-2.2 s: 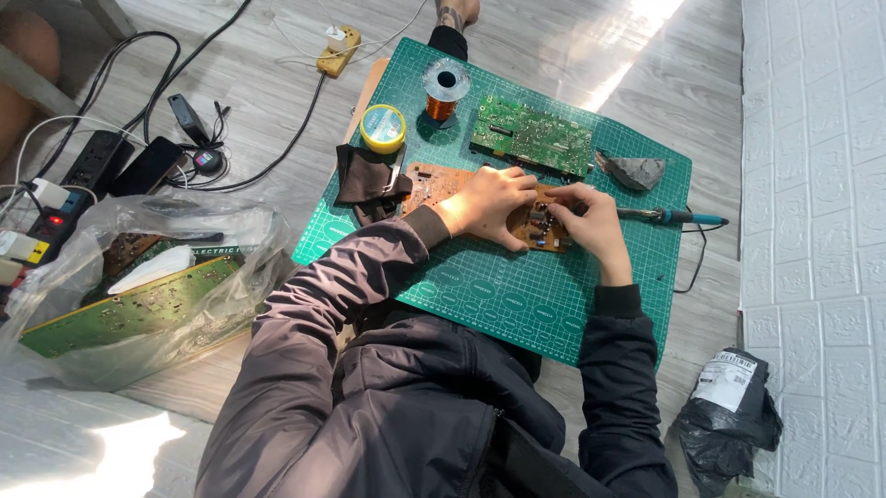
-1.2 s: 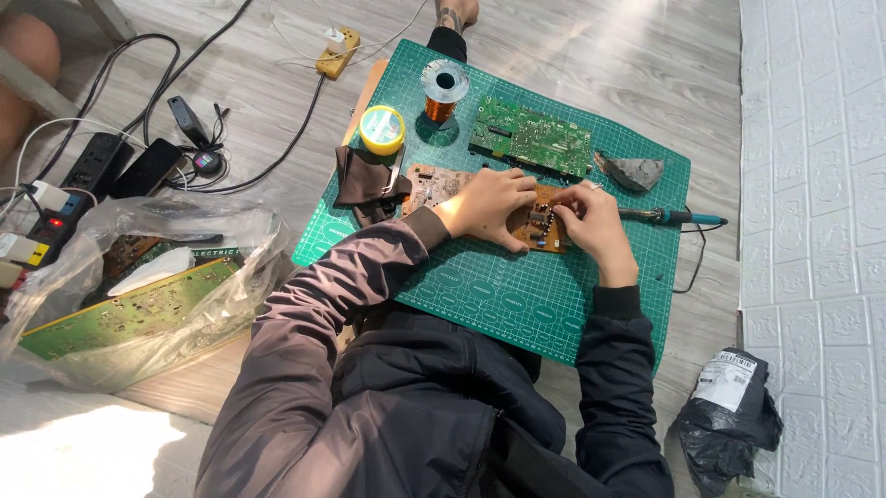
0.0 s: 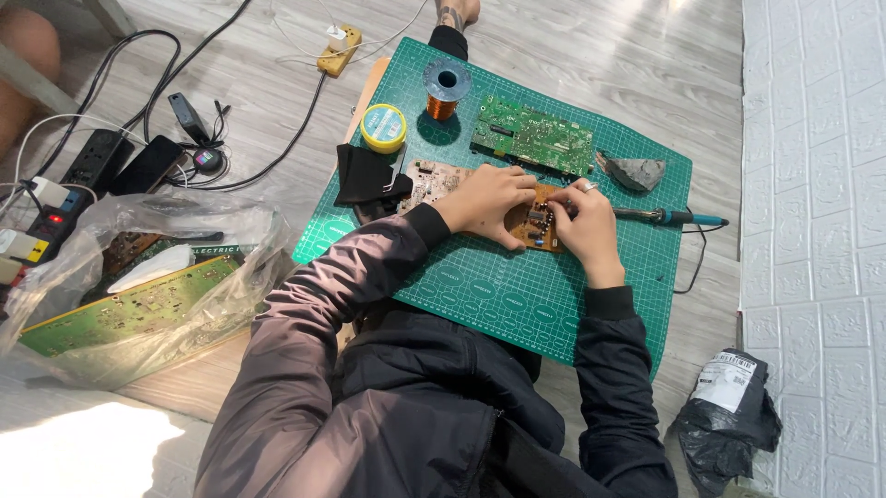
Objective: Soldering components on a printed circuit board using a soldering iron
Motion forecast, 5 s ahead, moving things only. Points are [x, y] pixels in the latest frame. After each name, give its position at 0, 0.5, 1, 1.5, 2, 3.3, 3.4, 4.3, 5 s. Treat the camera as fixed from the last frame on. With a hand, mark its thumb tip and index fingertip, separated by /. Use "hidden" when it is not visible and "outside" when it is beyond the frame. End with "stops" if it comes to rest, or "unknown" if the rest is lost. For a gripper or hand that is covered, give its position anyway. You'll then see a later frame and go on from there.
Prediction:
right hand: [552, 206]/[551, 201] [557, 210]/[549, 205] [560, 214]/[559, 211] [563, 219]/[557, 218] [559, 210]/[555, 207] [553, 201]/[563, 206] [553, 202]/[563, 207] [559, 209]/[555, 206] [555, 206]/[562, 206]

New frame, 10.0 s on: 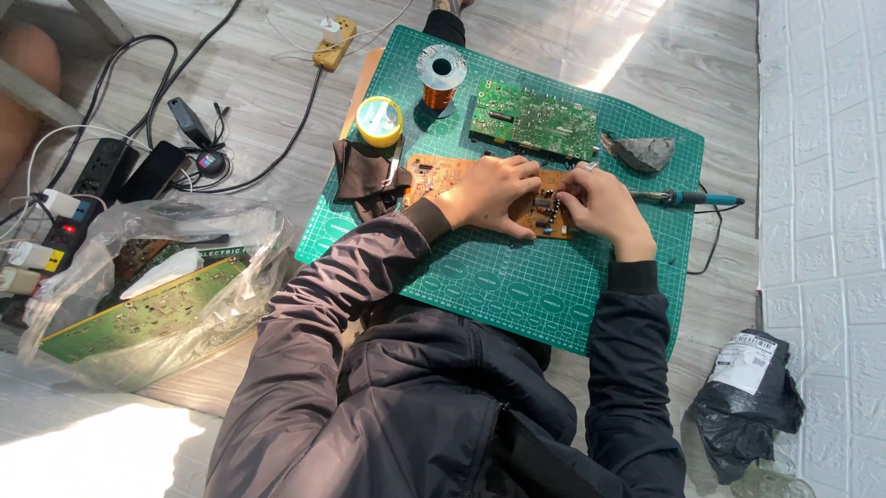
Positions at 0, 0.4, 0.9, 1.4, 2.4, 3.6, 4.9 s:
right hand: [561, 197]/[564, 192] [558, 183]/[571, 195] [567, 168]/[573, 171] [587, 176]/[565, 162] [549, 194]/[549, 193] [548, 202]/[559, 200] [557, 191]/[546, 178]

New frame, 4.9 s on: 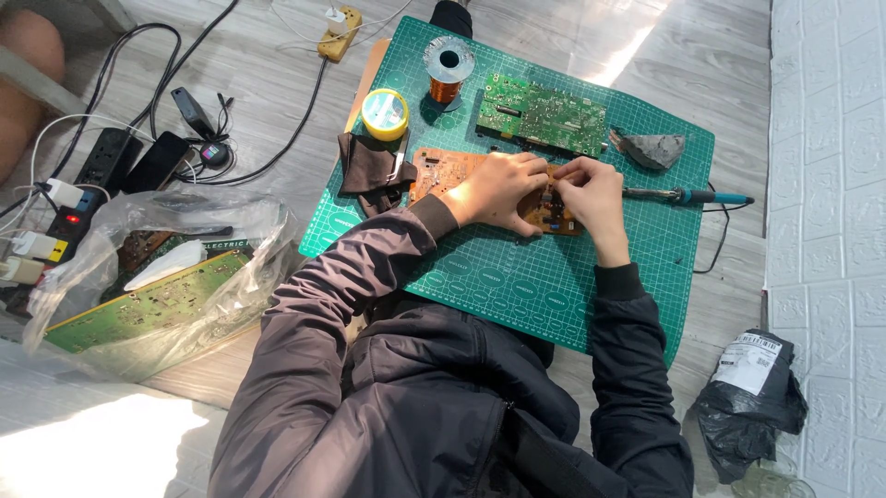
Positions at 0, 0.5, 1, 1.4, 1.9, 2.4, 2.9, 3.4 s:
right hand: [565, 187]/[554, 174] [565, 190]/[562, 180] [594, 177]/[589, 168] [566, 194]/[562, 187] [563, 191]/[564, 186] [568, 191]/[566, 185] [567, 191]/[571, 182] [569, 188]/[574, 182]

